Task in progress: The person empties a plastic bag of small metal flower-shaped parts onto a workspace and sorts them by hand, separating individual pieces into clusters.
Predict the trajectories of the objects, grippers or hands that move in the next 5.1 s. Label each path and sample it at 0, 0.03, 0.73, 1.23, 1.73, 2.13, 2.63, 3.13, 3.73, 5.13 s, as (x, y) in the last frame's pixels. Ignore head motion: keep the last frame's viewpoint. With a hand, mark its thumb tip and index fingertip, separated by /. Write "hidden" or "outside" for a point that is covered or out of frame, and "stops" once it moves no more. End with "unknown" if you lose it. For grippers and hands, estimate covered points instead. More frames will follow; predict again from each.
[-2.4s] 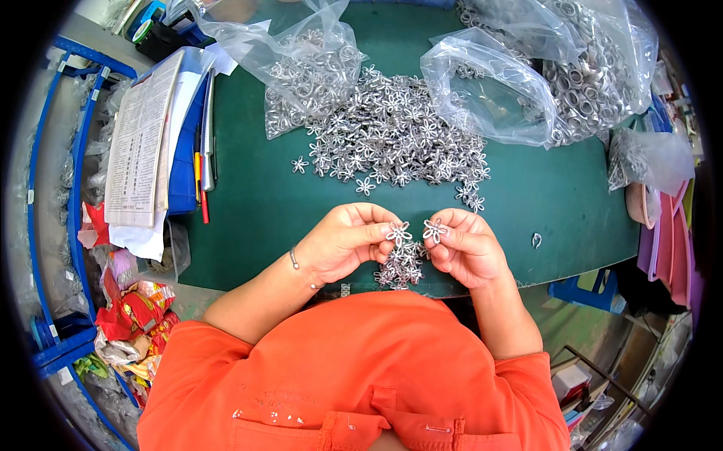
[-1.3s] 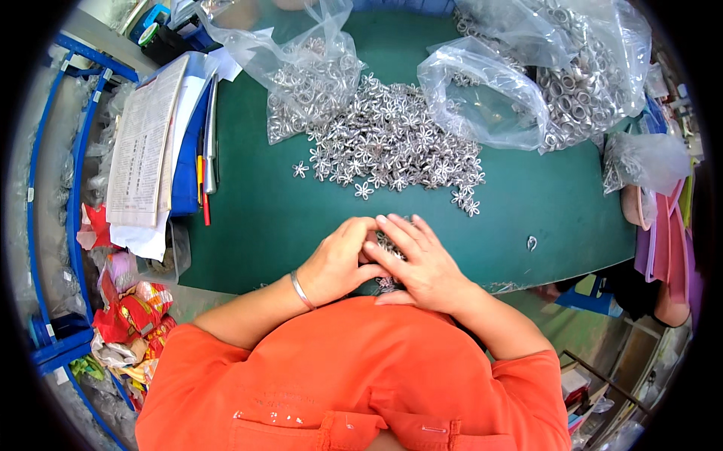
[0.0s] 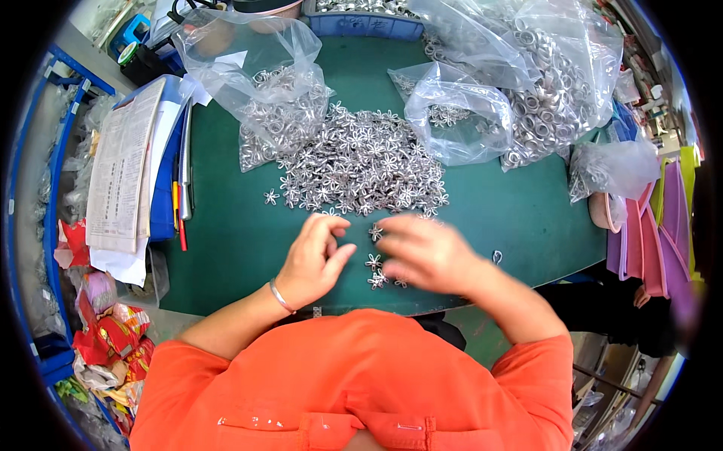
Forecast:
metal flower piece: hidden hidden hidden (428, 227) (402, 257) (400, 257) (405, 265) hidden hidden hidden
metal flower piece: hidden hidden hidden hidden (408, 236) (408, 236) (408, 236) (408, 236) (400, 251) hidden
metal flower piece: hidden hidden (329, 215) (329, 215) (329, 215) (329, 215) (329, 215) (329, 215) (329, 215) (342, 243)
left hand: (350, 252)/(347, 225) (345, 247)/(342, 223) (304, 230)/(302, 224) (379, 269)/(385, 249) (356, 257)/(358, 252) (363, 264)/(363, 259) (360, 248)/(367, 256) (364, 268)/(363, 263) (369, 267)/(369, 270) (335, 240)/(332, 232)
right hand: (391, 257)/(391, 234) (383, 274)/(380, 247) (399, 193)/(419, 200) (423, 233)/(433, 223) (421, 261)/(421, 253) (406, 263)/(409, 255) (412, 262)/(409, 260) (410, 243)/(417, 227) (406, 256)/(408, 251) (397, 240)/(400, 236)

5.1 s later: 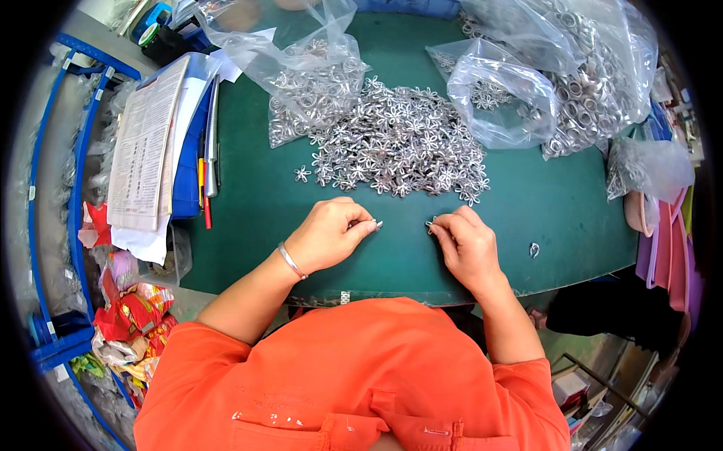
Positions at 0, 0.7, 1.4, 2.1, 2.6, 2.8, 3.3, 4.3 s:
metal flower piece: (430, 227) (456, 236) hidden hidden hidden hidden hidden hidden
metal flower piece: hidden (438, 227) (438, 228) (449, 233) (459, 244) hidden hidden hidden
left hand: (369, 222)/(366, 214) (379, 232)/(373, 229) (336, 180)/(334, 177) (364, 221)/(366, 217) (369, 227)/(375, 211) (379, 223)/(384, 208) (358, 209)/(361, 209) (325, 200)/(334, 186)
right hand: (434, 226)/(437, 222) (465, 230)/(462, 239) (443, 230)/(446, 228) (458, 229)/(450, 232) (470, 225)/(461, 231) (422, 227)/(423, 226) (374, 219)/(384, 219) (388, 209)/(386, 213)

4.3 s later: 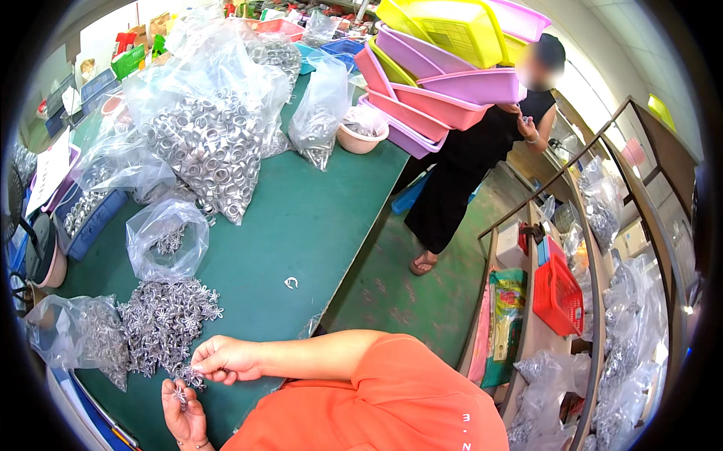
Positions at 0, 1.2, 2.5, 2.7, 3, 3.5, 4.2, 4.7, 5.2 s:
metal flower piece: hidden (202, 393) (202, 393) (202, 393) (202, 393) (202, 393) (194, 389) (184, 390) (184, 391)
metal flower piece: hidden hidden (208, 387) (193, 387) (193, 387) hidden hidden hidden hidden
metal flower piece: hidden hidden (217, 369) (218, 367) (215, 359) (221, 350) hidden hidden hidden
handful of metal flowers: hidden (186, 404) (199, 403) (200, 406) (198, 404) (186, 397) hidden hidden hidden
left hand: (172, 394)/(168, 382) (191, 392)/(187, 389) (208, 390)/(205, 391) (186, 391)/(192, 385) (184, 392)/(186, 385) (193, 382)/(191, 381) (196, 383)/(202, 384) (187, 387)/(195, 390) (187, 388)/(194, 387)
right hand: (194, 368)/(197, 370) (217, 350)/(216, 353) (219, 365)/(217, 361) (222, 366)/(220, 363) (215, 356)/(217, 358) (217, 338)/(214, 349) (197, 355)/(196, 353) (213, 366)/(207, 365) (213, 365)/(210, 362)

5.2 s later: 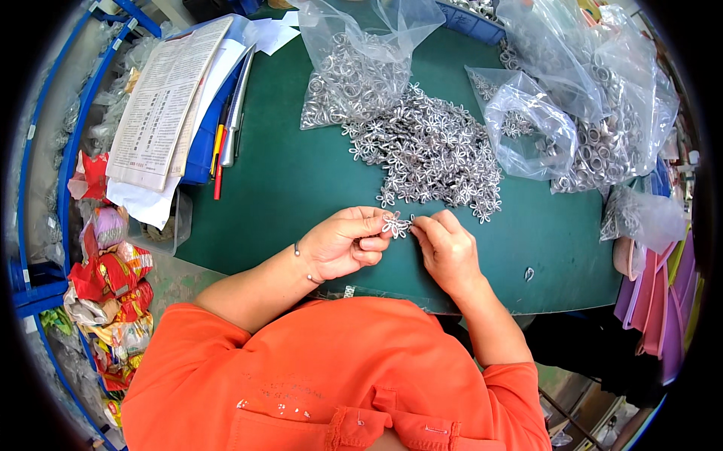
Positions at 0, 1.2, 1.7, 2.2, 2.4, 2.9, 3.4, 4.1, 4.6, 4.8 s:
metal flower piece: (394, 224) (396, 231) (401, 233) (408, 240) (408, 238) (408, 240) (446, 209) hidden hidden hidden
metal flower piece: (411, 223) (437, 237) hidden hidden hidden hidden hidden hidden hidden hidden
handful of metal flowers: hidden hidden hidden hidden (372, 230) (373, 233) (367, 225) (334, 211) (362, 194) (357, 197)
handful of metal flowers: hidden (449, 256) (441, 245) (445, 257) (444, 259) (445, 258) (481, 226) hidden hidden hidden
left hand: (381, 216)/(389, 225) (384, 224)/(395, 231) (390, 225)/(399, 231) (395, 234)/(402, 238) (398, 238)/(401, 229) (402, 244)/(401, 232) (395, 229)/(396, 222) (360, 213)/(359, 208) (379, 199)/(372, 183) (378, 200)/(373, 188)
right hand: (415, 229)/(419, 225) (448, 232)/(438, 232) (414, 240)/(410, 236) (415, 241)/(417, 237) (414, 243)/(416, 237) (415, 244)/(417, 238) (448, 212)/(449, 209) (488, 40)/(476, 56) (402, 238)/(407, 217) (402, 239)/(406, 221)

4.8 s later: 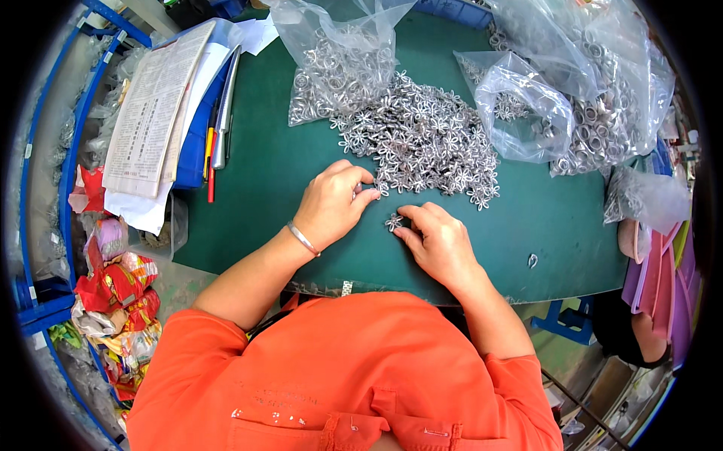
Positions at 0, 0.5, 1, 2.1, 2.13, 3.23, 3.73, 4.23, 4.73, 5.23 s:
metal flower piece: (394, 222) (405, 235) (403, 233) (434, 237) (433, 236) hidden hidden hidden hidden hidden
metal flower piece: (382, 189) (360, 217) (362, 214) (382, 233) (384, 229) hidden hidden hidden hidden hidden
metal flower piece: hidden hidden hidden hidden hidden (380, 219) (372, 229) (378, 232) (394, 231) (391, 234)
metal flower piece: hidden hidden hidden hidden hidden (414, 215) (414, 223) (421, 226) (422, 232) (420, 236)
handful of metal flowers: (351, 191) (341, 198) (329, 206) (351, 223) (350, 223) hidden (339, 227) (348, 238) (360, 251) (362, 252)
handful of metal flowers: hidden hidden hidden (444, 256) (444, 257) hidden hidden (455, 236) (442, 257) (439, 258)
left hand: (372, 193)/(366, 181) (352, 208)/(352, 203) (347, 206)/(348, 198) (379, 225)/(376, 229) (377, 223)/(378, 228) (374, 218)/(371, 208) (355, 230)/(359, 224) (374, 233)/(372, 230) (377, 224)/(388, 237) (376, 226)/(386, 237)
right hand: (399, 231)/(402, 212) (423, 246)/(425, 239) (409, 239)/(412, 231) (443, 234)/(435, 236) (443, 235)/(435, 236) (425, 224)/(427, 208) (422, 229)/(426, 224) (427, 228)/(429, 222) (432, 230)/(424, 232) (430, 231)/(422, 233)

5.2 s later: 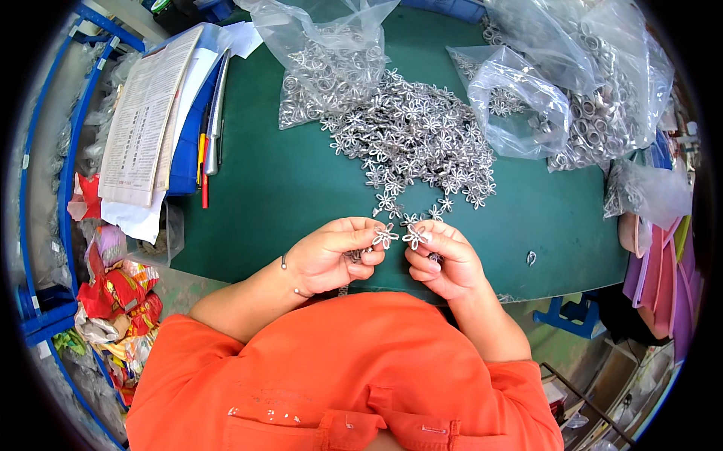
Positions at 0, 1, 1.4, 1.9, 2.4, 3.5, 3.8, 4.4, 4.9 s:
metal flower piece: (415, 237) (460, 235) (459, 234) (456, 236) (455, 236) (450, 242) (449, 244) (447, 244) (450, 251)
handful of metal flowers: (356, 255) hidden hidden hidden (349, 217) (360, 240) stops
handful of metal flowers: (435, 258) (472, 256) (470, 255) (467, 257) (466, 256) (462, 262) stops
left hand: (370, 228)/(381, 239) (385, 218)/(385, 213) (376, 231)/(377, 224) (374, 221)/(378, 217) (369, 214)/(369, 210) (378, 214)/(387, 227) (378, 213)/(383, 223) stops
right hand: (425, 231)/(417, 233) (469, 232)/(463, 235) (468, 232)/(460, 233) (464, 235)/(458, 234) (464, 235)/(460, 239) (458, 239)/(452, 239) (458, 239)/(451, 238) (456, 240)/(448, 240) (457, 244)/(450, 247)

